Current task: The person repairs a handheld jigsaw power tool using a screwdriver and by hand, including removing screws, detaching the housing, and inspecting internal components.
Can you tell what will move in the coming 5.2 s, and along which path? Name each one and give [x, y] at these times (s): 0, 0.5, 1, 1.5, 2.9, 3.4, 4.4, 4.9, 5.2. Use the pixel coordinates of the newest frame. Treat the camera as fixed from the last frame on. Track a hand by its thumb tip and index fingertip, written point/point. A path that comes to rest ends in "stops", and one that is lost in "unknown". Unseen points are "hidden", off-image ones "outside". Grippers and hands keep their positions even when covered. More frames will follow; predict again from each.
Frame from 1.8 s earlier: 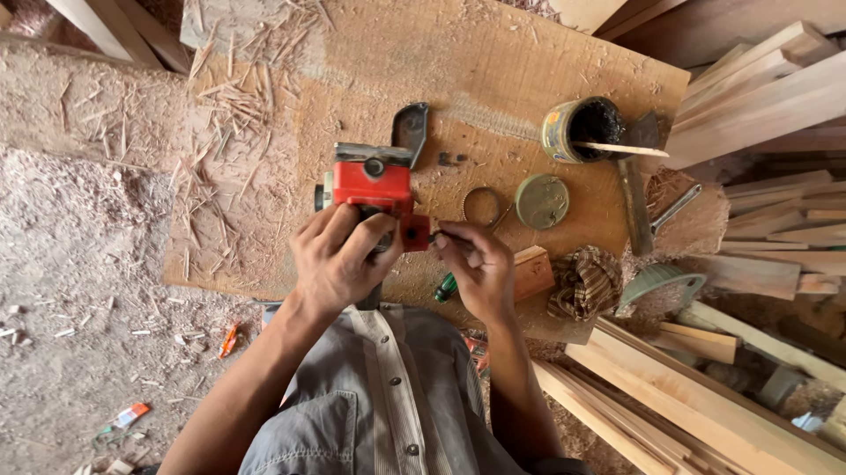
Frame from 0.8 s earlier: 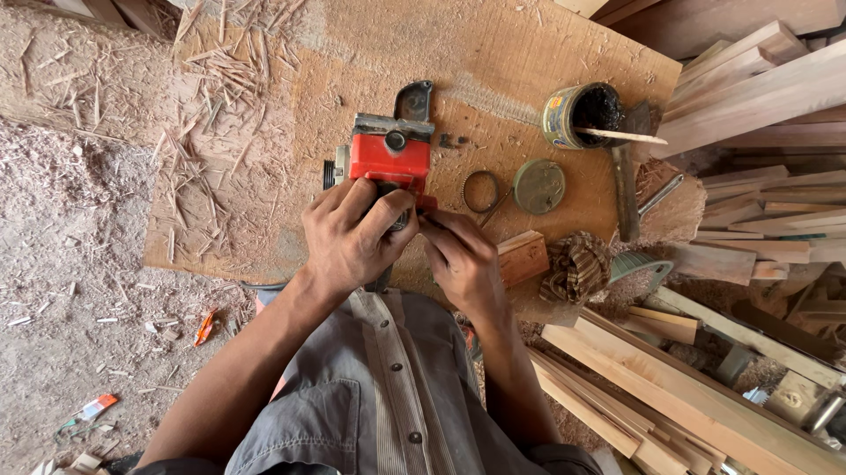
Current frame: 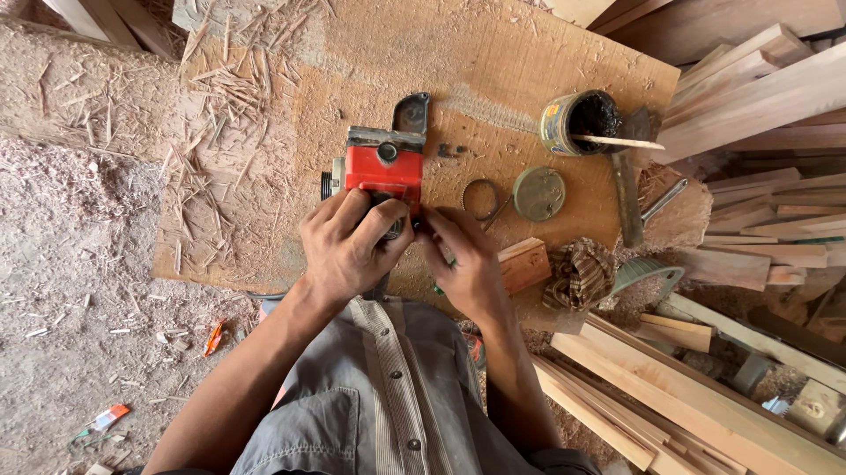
red power tool: [382, 191] [384, 197] [394, 202] [400, 198] [391, 188] [393, 190] [383, 193] stops
small black brush cap: [444, 149] [444, 149] [450, 154] [488, 183] hidden hidden hidden hidden hidden
right hand: [426, 237]/[427, 214] [427, 253]/[420, 233] [453, 156]/[457, 152] [494, 191]/[490, 169] [433, 246]/[425, 237] [441, 237]/[431, 225] [432, 243]/[426, 235] [419, 221]/[423, 215] [422, 228]/[424, 217]

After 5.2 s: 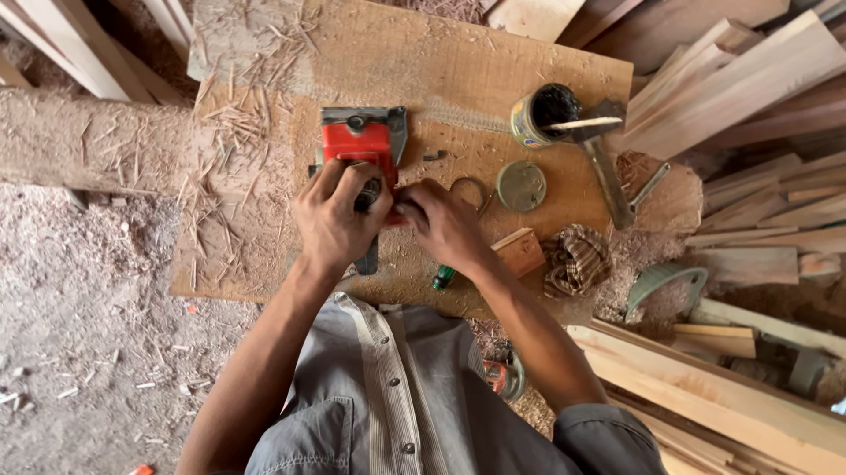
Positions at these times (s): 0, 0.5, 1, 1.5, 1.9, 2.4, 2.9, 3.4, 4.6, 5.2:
red power tool: [360, 166] [364, 169] [356, 168] [357, 150] [344, 141] [347, 138] [345, 137] [347, 145] [355, 153] [350, 153]
green-handled screwdriver: [443, 276] [443, 276] [446, 262] [439, 195] [396, 181] [399, 188] [395, 184] [405, 198] [382, 204] [382, 205]
left hand: [382, 182]/[373, 175] [387, 186]/[376, 177] [379, 178]/[381, 175] [420, 236]/[402, 186] [406, 207]/[368, 173] [408, 213]/[374, 180] [407, 209]/[372, 179] [406, 214]/[370, 188] [395, 219]/[362, 197] [396, 219]/[363, 199]
right hand: [403, 207]/[404, 197] [402, 207]/[410, 201] [462, 216]/[472, 214] [494, 167]/[568, 127] [519, 88]/[505, 70] [492, 172]/[466, 168] [498, 171]/[472, 160] [486, 153]/[451, 157] [416, 197]/[419, 205] [433, 144]/[424, 141]

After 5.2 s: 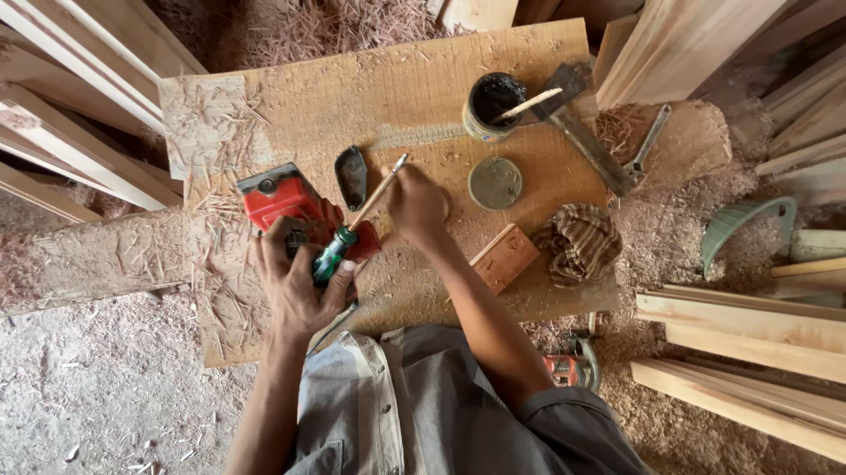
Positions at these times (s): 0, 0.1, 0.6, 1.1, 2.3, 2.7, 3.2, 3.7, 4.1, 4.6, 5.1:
green-handled screwdriver: [334, 253] [335, 252] [387, 233] [464, 254] [349, 220] [361, 219] [337, 199] [341, 213] [344, 217] [343, 218] [339, 224]
left hand: [351, 262]/[322, 250] [352, 261]/[322, 249] [363, 274]/[327, 235] [319, 253]/[304, 219] [324, 251]/[312, 212] [324, 251]/[312, 212] [323, 251]/[311, 210] [322, 248]/[308, 208] stops
right hand: [393, 176]/[386, 176] [397, 176]/[389, 180] [378, 244]/[367, 231] [446, 267]/[449, 247] [332, 233]/[333, 207] [357, 223]/[358, 215] [314, 214]/[305, 165] [312, 228]/[301, 185] [316, 224]/[305, 198] [332, 231]/[305, 198] [335, 239]/[316, 205]

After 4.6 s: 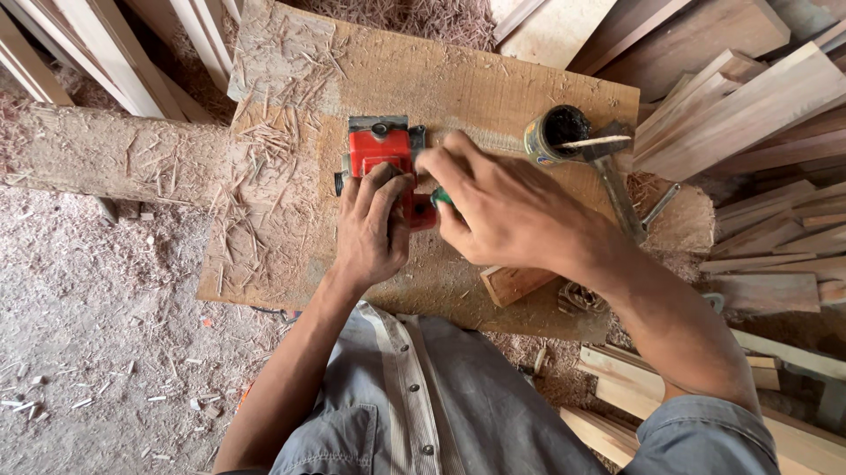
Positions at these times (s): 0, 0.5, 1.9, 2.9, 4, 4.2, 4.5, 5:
red power tool: [381, 165] [384, 164] [369, 164] [357, 171] [302, 244] [328, 264] [342, 266] [366, 233]
green-handled screwdriver: [442, 197] [440, 201] hidden [493, 174] [463, 266] stops
left hand: [396, 215]/[404, 175] [401, 216]/[409, 178] [381, 214]/[387, 175] [383, 195]/[377, 173] [235, 222]/[223, 212] [277, 234]/[272, 229] [319, 256]/[321, 231] [368, 275]/[346, 224]
right hand: [441, 205]/[431, 166] [445, 213]/[437, 176] [415, 193]/[408, 163] [474, 178]/[480, 172] [363, 251]/[374, 228] [381, 280]/[394, 258] [374, 273]/[392, 256] [373, 240]/[390, 238]

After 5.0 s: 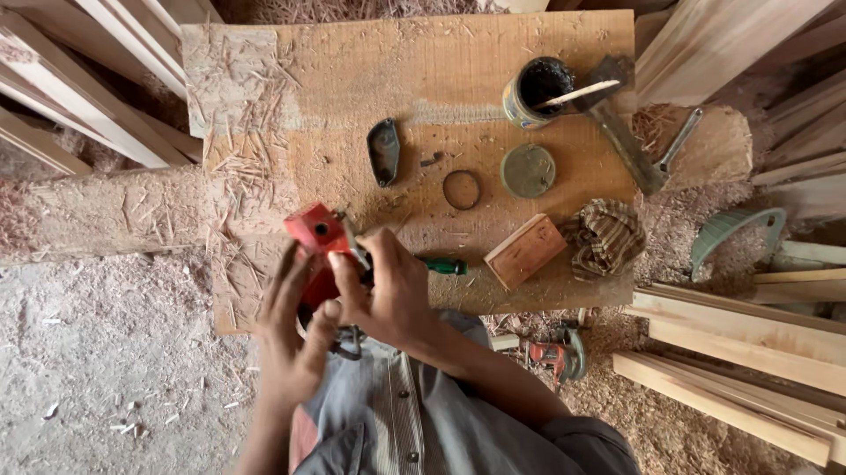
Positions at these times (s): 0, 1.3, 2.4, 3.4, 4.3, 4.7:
red power tool: [326, 257] [359, 236] [383, 239] stops
small carbon brush with spring: [428, 162] [414, 206] [410, 229] [412, 228] [410, 229] hidden
left hand: [331, 304]/[309, 251] [327, 265]/[327, 264] [352, 269]/[354, 272] [361, 272]/[359, 271] [357, 270]/[357, 274] [355, 270]/[355, 275]
right hand: [334, 263]/[354, 256] [430, 227]/[423, 209] [415, 241]/[415, 235] stops

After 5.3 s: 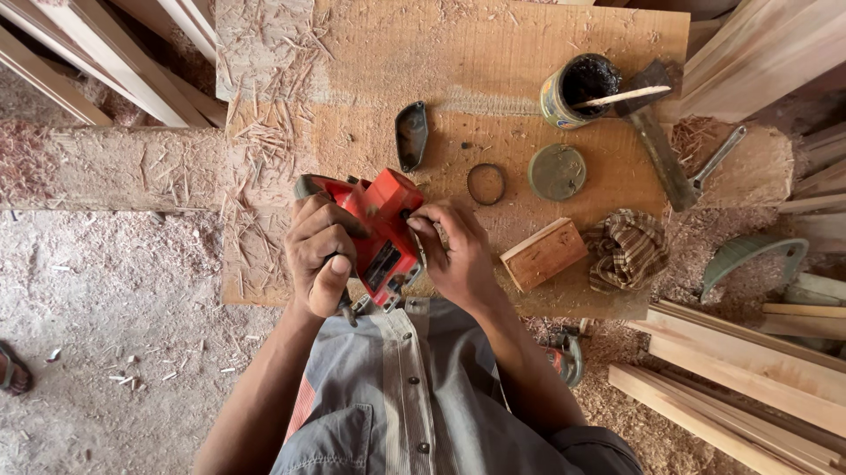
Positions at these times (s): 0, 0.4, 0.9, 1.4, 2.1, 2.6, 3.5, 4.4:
red power tool: [374, 232] [371, 232] [374, 232] [375, 232] [375, 232] [376, 232] [358, 225] [355, 222]
left hand: [349, 259]/[347, 259] [349, 257]/[345, 261] [351, 256]/[349, 260] [354, 257]/[349, 258] [354, 257]/[349, 260] [355, 256]/[350, 258] [317, 240]/[325, 244] [314, 233]/[322, 241]
right hand: [417, 223]/[417, 218] [421, 221]/[418, 215] [418, 222]/[419, 218] [420, 218]/[419, 217] [419, 220]/[418, 218] [419, 219]/[419, 215] [409, 219]/[398, 200] [411, 219]/[399, 201]

